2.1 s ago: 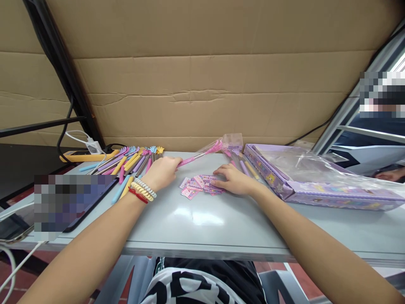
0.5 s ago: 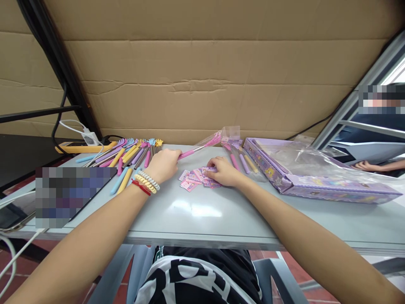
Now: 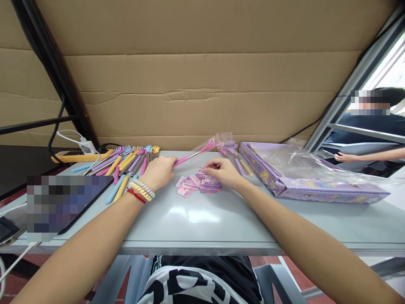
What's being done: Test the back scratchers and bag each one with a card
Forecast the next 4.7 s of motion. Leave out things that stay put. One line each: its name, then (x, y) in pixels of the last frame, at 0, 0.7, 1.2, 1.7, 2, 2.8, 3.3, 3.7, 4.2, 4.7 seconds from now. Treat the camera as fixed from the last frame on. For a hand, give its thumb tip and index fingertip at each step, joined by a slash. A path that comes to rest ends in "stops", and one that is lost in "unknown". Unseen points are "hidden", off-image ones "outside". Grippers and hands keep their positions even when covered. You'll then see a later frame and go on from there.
small pink and purple card: (206, 168) (228, 149) (233, 145) (239, 140) (240, 141) (236, 146) (240, 148) (240, 147) (235, 149) (229, 143)
right hand: (204, 169)/(205, 171) (228, 150)/(232, 154) (234, 148)/(237, 153) (238, 142)/(243, 146) (239, 143)/(245, 142) (235, 149)/(240, 150) (240, 150)/(236, 149) (241, 149)/(241, 149) (236, 152)/(244, 151) (234, 150)/(235, 139)

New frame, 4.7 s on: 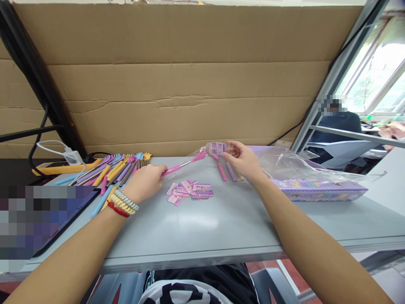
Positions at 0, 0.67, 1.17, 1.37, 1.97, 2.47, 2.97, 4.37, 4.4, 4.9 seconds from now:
pink back scratcher in clear bag: (188, 163) (189, 166) (189, 166) (190, 165) (191, 166) (195, 166) (194, 159) (180, 151) (181, 151) (184, 151)
small pink and purple card: (219, 148) (221, 154) (220, 155) (221, 153) (222, 154) (225, 150) (215, 136) (165, 115) (167, 114) (169, 107)
left hand: (159, 176)/(164, 176) (161, 177)/(166, 177) (160, 176)/(165, 175) (161, 175)/(166, 173) (162, 175)/(168, 173) (171, 178)/(175, 177) (178, 181)/(179, 179) (190, 188)/(189, 181) (191, 188)/(189, 180) (196, 192)/(192, 177)
right hand: (223, 154)/(224, 144) (224, 155)/(224, 157) (225, 157)/(223, 157) (221, 158)/(217, 151) (224, 155)/(224, 160) (228, 150)/(229, 145) (221, 159)/(219, 149) (193, 193)/(197, 195) (192, 193)/(198, 195) (189, 198)/(207, 191)

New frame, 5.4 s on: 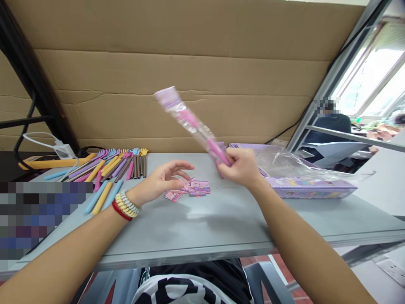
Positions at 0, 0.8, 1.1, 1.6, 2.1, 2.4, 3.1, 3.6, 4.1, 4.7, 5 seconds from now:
pink back scratcher in clear bag: (199, 132) (223, 160) (226, 157) (221, 159) (221, 159) (220, 159) (216, 154) stops
small pink and purple card: (168, 98) (218, 147) (220, 146) (214, 146) stops
left hand: (188, 184)/(192, 168) (173, 179)/(174, 177) (174, 181)/(175, 180) (175, 182)/(175, 182) (176, 183)/(174, 182) (172, 180)/(171, 179) (132, 156)/(131, 157) (133, 167)/(128, 173) (127, 183)/(116, 180) (122, 171)/(113, 173) unknown
right hand: (224, 166)/(238, 165) (223, 168)/(228, 169) (228, 167)/(230, 169) (219, 166)/(225, 169) (219, 169)/(225, 169) (215, 168)/(224, 159) (225, 148)/(230, 166) (215, 157)/(225, 172) (210, 167)/(220, 175) (209, 170)/(216, 176) (209, 171)/(216, 176)

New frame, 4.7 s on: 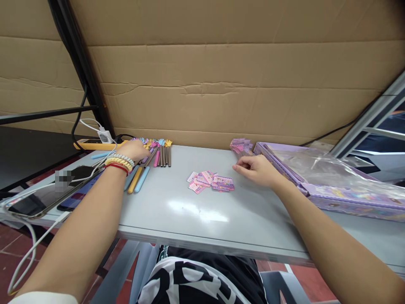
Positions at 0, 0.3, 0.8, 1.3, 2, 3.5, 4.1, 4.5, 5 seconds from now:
pink telescopic back scratcher: hidden hidden hidden (143, 140) (248, 163) (248, 162) (244, 164) (246, 156) (260, 147)
pink handle grip: hidden hidden hidden hidden hidden hidden (157, 150) (158, 147) (198, 159)
right hand: (234, 167)/(240, 174) (234, 167)/(240, 174) (233, 169)/(239, 175) (233, 169)/(238, 175) (230, 157)/(215, 165) (238, 149)/(246, 167) (235, 157)/(242, 167) (240, 150)/(249, 164) (256, 144)/(251, 146)

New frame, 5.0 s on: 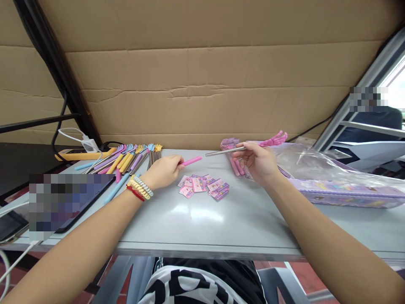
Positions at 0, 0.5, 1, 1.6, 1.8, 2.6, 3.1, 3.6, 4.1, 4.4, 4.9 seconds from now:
pink telescopic back scratcher: (247, 147) (245, 152) (238, 162) (222, 166) (220, 167) (218, 174) (220, 172) (215, 174) (212, 169) (209, 166) (241, 133)
pink handle grip: (189, 162) (189, 162) (195, 174) (180, 169) (182, 170) (186, 175) (190, 175) (187, 176) (181, 171) (174, 168) (123, 139)
left hand: (182, 165)/(182, 168) (182, 164)/(184, 167) (200, 174)/(190, 183) (188, 173)/(183, 176) (191, 175)/(188, 179) (195, 178)/(185, 188) (200, 178)/(185, 190) (195, 179)/(188, 184) (194, 173)/(191, 175) (195, 169)/(194, 172) (141, 139)/(144, 141)
right hand: (242, 144)/(238, 146) (245, 152)/(237, 150) (232, 164)/(227, 164) (232, 167)/(230, 166) (226, 168)/(229, 169) (219, 175)/(223, 182) (220, 173)/(227, 181) (216, 176)/(220, 181) (216, 171)/(217, 173) (216, 168)/(213, 169) (343, 124)/(356, 122)

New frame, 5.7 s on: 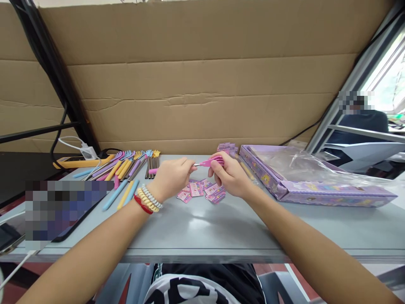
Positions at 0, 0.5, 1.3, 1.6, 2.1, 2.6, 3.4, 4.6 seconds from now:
pink telescopic back scratcher: (202, 164) (219, 138) (211, 154) (202, 175) (202, 178) (204, 168) (230, 151) (239, 156)
pink handle grip: (169, 169) (136, 148) (161, 161) (174, 174) (177, 176) (181, 175) (213, 171) (216, 174)
left hand: (193, 166)/(191, 169) (154, 146)/(156, 148) (179, 161)/(179, 163) (195, 176)/(194, 178) (194, 179)/(194, 180) (194, 176)/(190, 177) (194, 179)/(192, 172) (198, 196)/(195, 187)
right hand: (211, 161)/(209, 164) (280, 123)/(274, 134) (235, 146)/(232, 156) (206, 179)/(217, 186) (207, 184)/(215, 188) (210, 165)/(212, 169) (218, 156)/(221, 162) (231, 149)/(220, 167)

